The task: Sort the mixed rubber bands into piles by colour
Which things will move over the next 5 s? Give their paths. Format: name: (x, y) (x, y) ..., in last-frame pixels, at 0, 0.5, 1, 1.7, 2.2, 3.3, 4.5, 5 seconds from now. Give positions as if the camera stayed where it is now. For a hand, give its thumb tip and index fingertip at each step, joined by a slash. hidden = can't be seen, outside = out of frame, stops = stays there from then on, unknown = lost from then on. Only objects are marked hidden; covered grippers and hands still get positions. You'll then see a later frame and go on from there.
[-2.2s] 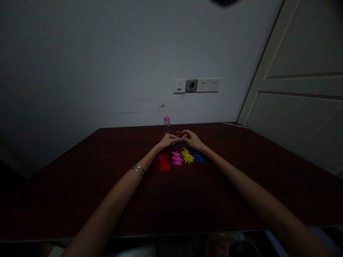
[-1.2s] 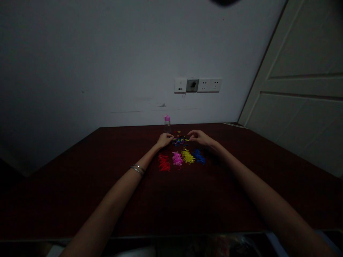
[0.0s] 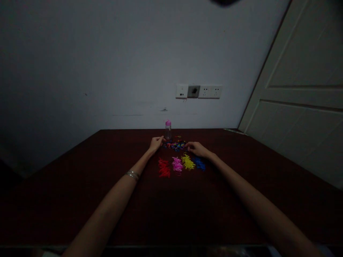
pink rubber band: hidden hidden (172, 145) (171, 141) (175, 155) hidden hidden hidden
left hand: (164, 136)/(166, 141) (173, 146)/(172, 145) (172, 146)/(172, 145) (171, 141)/(171, 141) (173, 154)/(175, 155) (161, 144)/(162, 145) stops
right hand: (190, 150)/(185, 148) (199, 154)/(194, 153) (198, 148)/(196, 145) (201, 147)/(199, 145) (202, 147)/(199, 145) (189, 148)/(184, 142) (188, 147)/(183, 142) (182, 154)/(175, 149)

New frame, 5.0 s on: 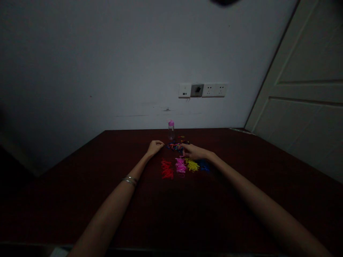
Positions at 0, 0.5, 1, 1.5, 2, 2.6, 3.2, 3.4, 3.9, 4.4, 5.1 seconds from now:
yellow rubber band: hidden hidden hidden hidden hidden hidden (185, 146) (195, 154) (188, 154) (188, 154) hidden
left hand: (164, 145)/(164, 146) (163, 145)/(164, 146) (165, 147)/(166, 147) (165, 147)/(166, 147) (165, 147)/(166, 146) (166, 148)/(167, 147) (183, 147)/(184, 147) (193, 153)/(195, 153) (188, 147)/(188, 147) (159, 136)/(161, 138) (162, 140)/(164, 142)
right hand: (185, 155)/(178, 150) (189, 153)/(181, 150) (193, 148)/(190, 146) (185, 154)/(179, 150) (188, 149)/(182, 144) (211, 144)/(208, 141) (211, 144)/(208, 141) (211, 144)/(208, 141) (211, 144)/(208, 141) (208, 145)/(205, 142) (191, 146)/(188, 142)

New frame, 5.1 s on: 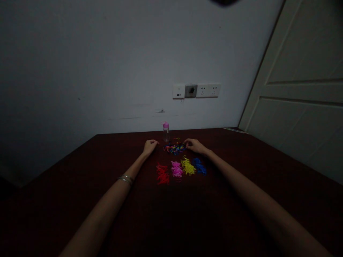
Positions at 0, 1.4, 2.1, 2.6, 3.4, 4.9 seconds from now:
black rubber band: (184, 146) (205, 158) hidden hidden hidden hidden
left hand: (157, 142)/(159, 144) (157, 142)/(159, 145) (164, 151)/(166, 151) (167, 153)/(168, 154) (205, 156)/(207, 157) (165, 141)/(165, 147)
right hand: (187, 147)/(184, 144) (214, 160)/(207, 158) (207, 150)/(206, 151) (207, 150)/(206, 151) (208, 148)/(206, 149) (183, 153)/(182, 151)

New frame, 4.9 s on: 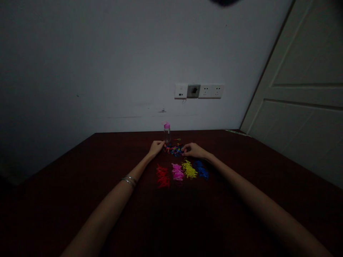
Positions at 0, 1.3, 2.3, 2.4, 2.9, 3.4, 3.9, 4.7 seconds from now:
blue rubber band: (182, 153) (196, 160) hidden hidden hidden hidden hidden hidden
blue rubber band: hidden hidden hidden hidden (174, 153) (172, 150) (195, 161) hidden
left hand: (165, 141)/(166, 147) (167, 144)/(166, 148) (173, 156)/(174, 156) (173, 156)/(174, 156) (173, 155)/(174, 156) (171, 151)/(172, 151) (192, 160)/(194, 161) (167, 142)/(166, 144)
right hand: (184, 155)/(182, 153) (202, 158)/(198, 160) (199, 155)/(195, 156) (199, 155)/(195, 156) (200, 155)/(195, 156) (201, 155)/(196, 155) (203, 153)/(198, 154) (189, 151)/(185, 149)

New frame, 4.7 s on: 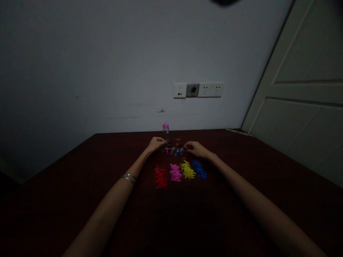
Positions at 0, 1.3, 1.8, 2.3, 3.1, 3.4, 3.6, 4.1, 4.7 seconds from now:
left hand: (166, 142)/(165, 144) (176, 157)/(177, 157) (176, 156)/(177, 157) (192, 156)/(194, 157) (181, 142)/(183, 143) (168, 140)/(170, 142) (165, 142)/(166, 144) stops
right hand: (188, 151)/(184, 149) (202, 154)/(198, 155) (203, 153)/(199, 154) (210, 156)/(204, 156) (207, 162)/(205, 162) (208, 161)/(206, 162) (204, 157)/(201, 157) (182, 157)/(180, 156) (183, 156)/(180, 155)

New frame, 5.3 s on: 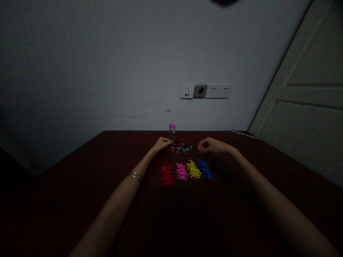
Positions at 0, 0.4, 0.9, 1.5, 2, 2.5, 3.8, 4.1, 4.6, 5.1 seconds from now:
left hand: (173, 142)/(172, 145) (174, 150)/(174, 151) (177, 155)/(177, 155) (179, 154)/(181, 155) (184, 156)/(185, 156) (171, 145)/(170, 148) stops
right hand: (204, 151)/(200, 152) (206, 156)/(201, 156) (206, 154)/(202, 155) (207, 153)/(202, 155) (206, 153)/(202, 155) (189, 155)/(183, 155) (180, 156)/(178, 156) (181, 157)/(179, 156) (182, 154)/(181, 154) (183, 153)/(182, 154)

